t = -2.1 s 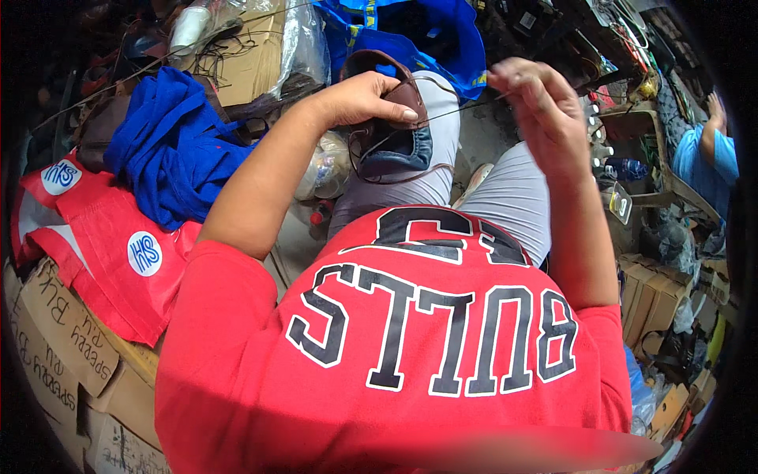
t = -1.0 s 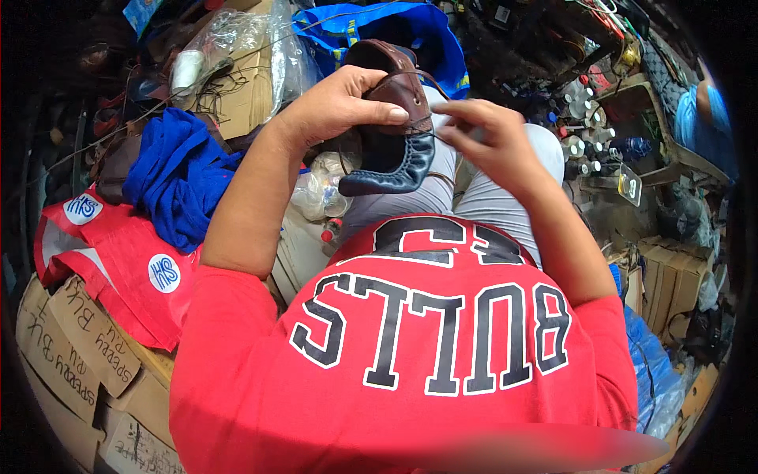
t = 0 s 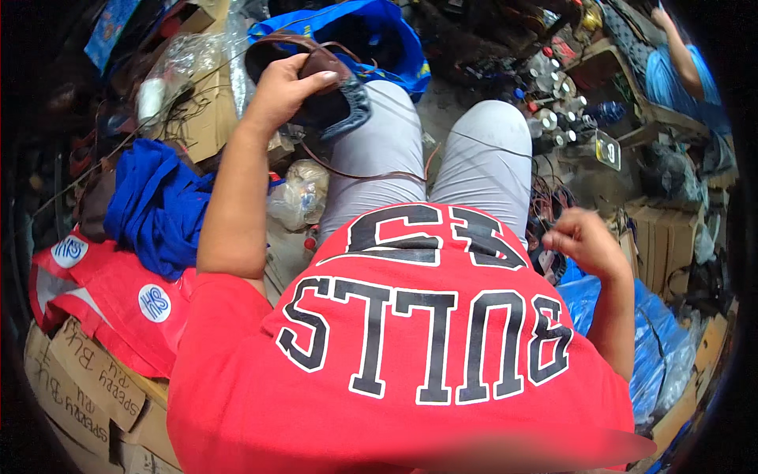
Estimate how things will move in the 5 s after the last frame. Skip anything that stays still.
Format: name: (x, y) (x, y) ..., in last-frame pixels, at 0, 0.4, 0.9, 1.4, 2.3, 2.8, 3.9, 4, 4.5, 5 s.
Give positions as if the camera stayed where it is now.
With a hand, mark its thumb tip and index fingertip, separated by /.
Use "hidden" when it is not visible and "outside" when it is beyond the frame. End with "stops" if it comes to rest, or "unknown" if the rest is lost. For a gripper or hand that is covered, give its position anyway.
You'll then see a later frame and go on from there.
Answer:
brown and navy leather shoe upper: (322, 89) (348, 117) (354, 116) (356, 117) (349, 120) (368, 120) (355, 112) (355, 109) (356, 126) (367, 102)
black thread with needles: (491, 145) (481, 148) (520, 138) (487, 138) (395, 129) (418, 126) (407, 124) (395, 122) (331, 115) (360, 111)
left hand: (333, 75)/(335, 68) (367, 121)/(370, 109) (366, 121)/(359, 111) (367, 123)/(359, 118) (365, 121)/(367, 114) (385, 122)/(400, 113) (370, 127)/(368, 109) (366, 129)/(365, 118) (299, 94)/(308, 100) unknown
right hand: (547, 242)/(557, 242) (507, 162)/(509, 140) (601, 152)/(600, 149) (570, 96)/(568, 78) (404, 131)/(401, 122) (421, 127)/(412, 123) (388, 146)/(383, 77) (381, 142)/(370, 84) (387, 138)/(370, 91) (397, 124)/(390, 77)

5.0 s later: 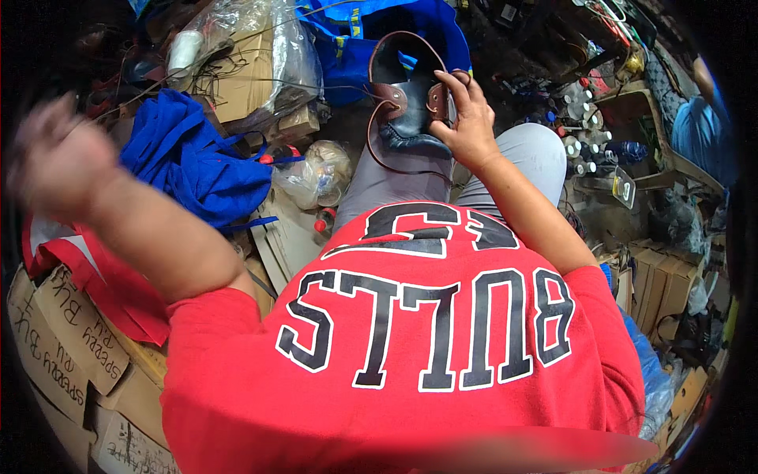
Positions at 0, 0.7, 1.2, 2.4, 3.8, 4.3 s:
brown and navy leather shoe upper: (410, 95) (415, 99) (414, 97) (397, 96) (384, 101) (403, 105)
black thread with needles: (406, 102) (431, 105) (433, 106) (489, 71) (426, 118) (445, 123)
right hand: (434, 123)/(437, 75) (469, 104)/(458, 83) (460, 108)/(454, 87) (519, 61)/(519, 61) (435, 113)/(428, 106) (449, 120)/(443, 116)

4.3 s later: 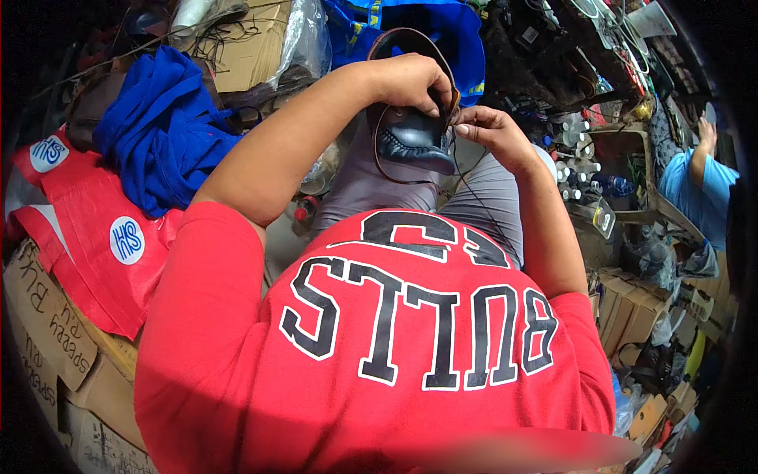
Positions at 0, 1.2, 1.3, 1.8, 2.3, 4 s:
right hand: (458, 130)/(452, 125) (446, 126)/(445, 121) (444, 127)/(442, 121) (452, 129)/(448, 125) (467, 132)/(466, 126) (427, 131)/(430, 82)

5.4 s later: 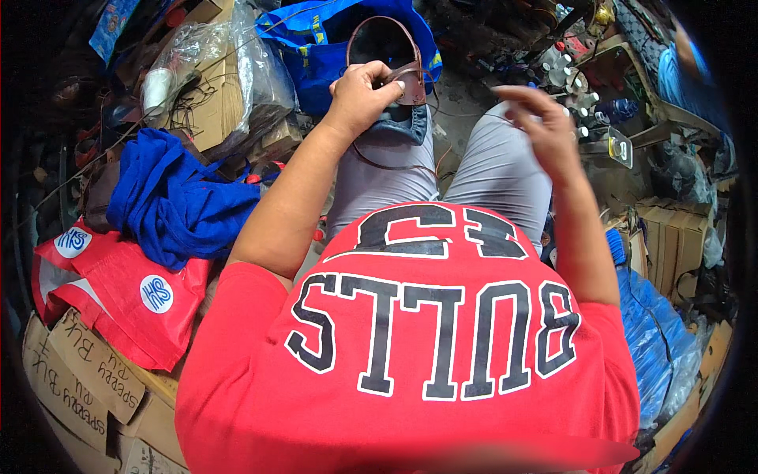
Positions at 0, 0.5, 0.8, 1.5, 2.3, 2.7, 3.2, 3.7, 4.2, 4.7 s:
brown and navy leather shoe upper: (391, 83) (383, 82) (394, 82) (402, 77) (458, 149) stops
black thread with needles: (462, 115) (419, 101) (415, 99) (423, 89) (443, 66) (543, 113) (524, 165) (522, 172) (526, 168) (521, 174)
left hand: (401, 87)/(391, 89) (398, 88)/(391, 83) (400, 100)/(414, 92) (411, 85)/(413, 89) (390, 38)/(406, 34) (547, 92)/(546, 88) (436, 89)/(410, 94) (612, 101)/(603, 92) (433, 46)/(434, 39) (386, 97)/(395, 81)
right hand: (517, 106)/(511, 88) (437, 110)/(429, 100) (429, 107)/(426, 103) (428, 103)/(438, 72) (484, 123)/(481, 78) (547, 118)/(541, 100) (645, 124)/(641, 104) (611, 207)/(608, 195) (624, 172)/(625, 161) (569, 220)/(570, 194)

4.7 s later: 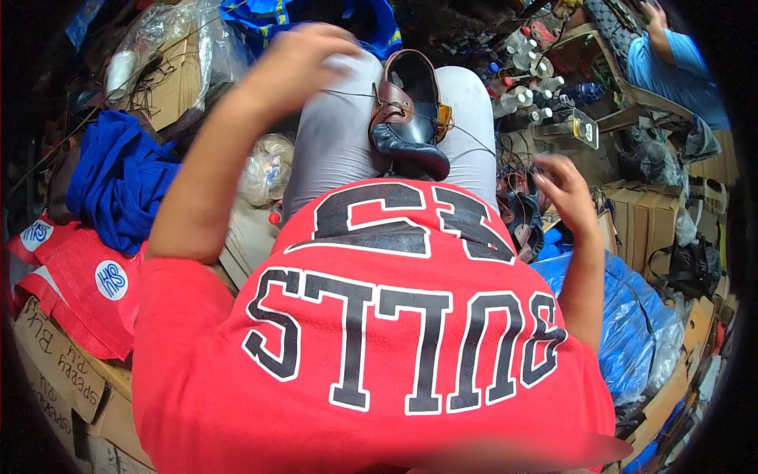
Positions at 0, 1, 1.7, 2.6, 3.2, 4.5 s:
brown and navy leather shoe upper: (410, 116) (410, 116) (410, 116) (410, 116) (410, 116) (305, 90)
black thread with needles: (480, 142) (488, 137) (499, 137) (498, 190) hidden hidden
left hand: (339, 69)/(349, 52) (437, 210)/(431, 198) (479, 143)/(507, 130) (305, 53)/(274, 64) (408, 242)/(397, 220) (319, 117)/(313, 108)
right hand: (533, 191)/(533, 165) (531, 160)/(513, 158) (517, 140)/(483, 141) (508, 195)/(510, 214) (557, 140)/(534, 153) (465, 23)/(458, 31)

